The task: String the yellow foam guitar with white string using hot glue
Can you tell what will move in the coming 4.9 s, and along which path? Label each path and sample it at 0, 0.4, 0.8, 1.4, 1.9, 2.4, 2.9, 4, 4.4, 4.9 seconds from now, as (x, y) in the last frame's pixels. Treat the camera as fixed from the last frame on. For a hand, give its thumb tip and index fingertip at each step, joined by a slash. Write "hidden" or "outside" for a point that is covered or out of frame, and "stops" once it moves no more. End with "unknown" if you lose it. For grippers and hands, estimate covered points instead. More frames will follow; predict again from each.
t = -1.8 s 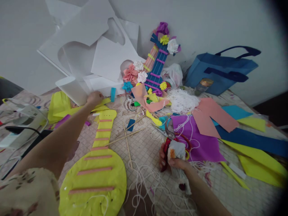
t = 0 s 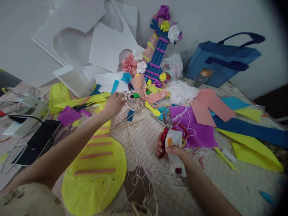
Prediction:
red-handled pruning shears: (167, 129) (167, 129) (167, 130) (165, 131) (164, 132) (163, 132) (163, 132) (158, 131) (149, 136) (144, 136)
stained white tissue: (175, 149) (175, 150) (175, 151) (174, 152) (173, 152) (173, 153) (174, 153) (172, 153) (163, 156) (155, 154)
long thin wooden skewer: (125, 126) (125, 126) (125, 126) (125, 126) (125, 126) (125, 126) (125, 126) (126, 125) (122, 129) (120, 132)
left hand: (125, 101)/(124, 100) (129, 125)/(129, 125) (128, 115)/(129, 115) (126, 132)/(127, 135) (128, 139)/(131, 142) (118, 123)/(118, 124) (115, 123)/(116, 123) (129, 121)/(129, 122) (130, 129)/(131, 128) (130, 133)/(135, 130)
right hand: (167, 150)/(161, 137) (168, 151)/(161, 138) (168, 152)/(161, 138) (168, 153)/(160, 140) (167, 154)/(160, 142) (166, 155)/(159, 143) (167, 155)/(160, 143) (162, 156)/(154, 142) (151, 162)/(151, 156) (146, 164)/(147, 157)

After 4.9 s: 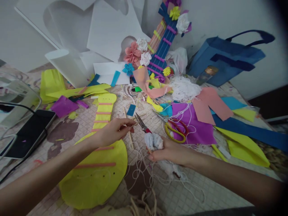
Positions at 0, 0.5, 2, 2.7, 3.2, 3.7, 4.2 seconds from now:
red-handled pruning shears: (148, 131) hidden (147, 140) (150, 145) (148, 142) (146, 137) (146, 136)
stained white tissue: (159, 150) hidden (161, 157) (159, 157) (156, 155) (155, 151) (155, 149)
long thin wooden skewer: (122, 127) (121, 128) (126, 121) stops
left hand: (132, 128)/(137, 125) (132, 128)/(137, 126) (130, 135)/(135, 135) (138, 140)/(138, 140) (137, 137)/(138, 139) (132, 136)/(132, 138) (130, 134)/(132, 136)

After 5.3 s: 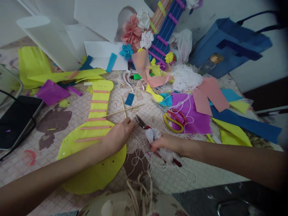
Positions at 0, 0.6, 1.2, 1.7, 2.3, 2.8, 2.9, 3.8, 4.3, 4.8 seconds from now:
red-handled pruning shears: (148, 128) (148, 129) (149, 128) (162, 125) (178, 110) (189, 111) (190, 111) (185, 112) stops
stained white tissue: (159, 143) (160, 144) (159, 142) (181, 144) (190, 130) (198, 132) (199, 132) (195, 131) stops
long thin wooden skewer: (125, 110) (125, 110) (125, 110) (125, 110) (125, 110) (125, 110) (125, 110) (118, 102) (122, 99) (122, 99)
left hand: (129, 128)/(132, 130) (125, 130)/(132, 130) (127, 130)/(132, 130) (130, 121)/(130, 123) (137, 113)/(135, 113) (151, 117)/(149, 118) (146, 115)/(144, 117) (125, 105)/(123, 106) (133, 106)/(132, 107) (130, 107)/(129, 107)
right hand: (152, 151)/(154, 149) (147, 148)/(152, 150) (154, 151)/(155, 148) (173, 146)/(160, 139) (187, 128)/(173, 119) (197, 130)/(185, 118) (197, 130)/(184, 118) (192, 129)/(181, 118) stops

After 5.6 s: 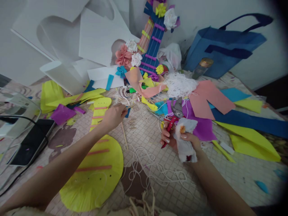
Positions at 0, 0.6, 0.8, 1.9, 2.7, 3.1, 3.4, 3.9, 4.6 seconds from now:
red-handled pruning shears: (173, 120) (174, 120) (173, 120) (172, 120) (172, 120) (172, 120) (172, 120) (172, 121) (152, 134)
stained white tissue: (186, 140) (185, 139) (185, 139) (185, 140) (185, 140) (185, 140) (185, 141) (185, 141) (164, 153)
short wooden stick piece: hidden hidden hidden hidden hidden hidden hidden (128, 116) (127, 124)
left hand: (126, 113)/(126, 115) (123, 105)/(124, 106) (127, 112)/(128, 114) (128, 120)/(127, 121) (127, 120)/(128, 121) (130, 122)/(129, 124) (131, 127)/(130, 127) (127, 118)/(129, 118) (126, 128)/(125, 126)
right hand: (183, 136)/(168, 126) (183, 137)/(168, 126) (182, 136)/(168, 125) (182, 137)/(167, 125) (181, 137)/(166, 126) (180, 137)/(166, 126) (181, 137)/(167, 126) (180, 138)/(165, 127) (153, 161)/(151, 153)

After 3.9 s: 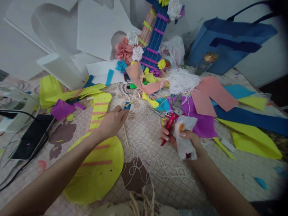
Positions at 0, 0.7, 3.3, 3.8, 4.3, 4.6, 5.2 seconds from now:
red-handled pruning shears: (174, 117) (152, 130) hidden (139, 130) (140, 131) (140, 131) (160, 119)
stained white tissue: (186, 137) (165, 150) hidden (148, 139) (151, 142) (152, 143) (174, 138)
short wooden stick piece: (128, 112) (127, 120) (130, 124) (130, 125) (130, 125) (129, 125) hidden
left hand: (127, 114)/(129, 115) (126, 124)/(125, 122) (127, 128)/(129, 131) (128, 129)/(130, 131) (128, 128)/(130, 131) (126, 128)/(127, 129) (109, 113)/(109, 115)
right hand: (181, 135)/(166, 123) (153, 157)/(152, 150) unknown

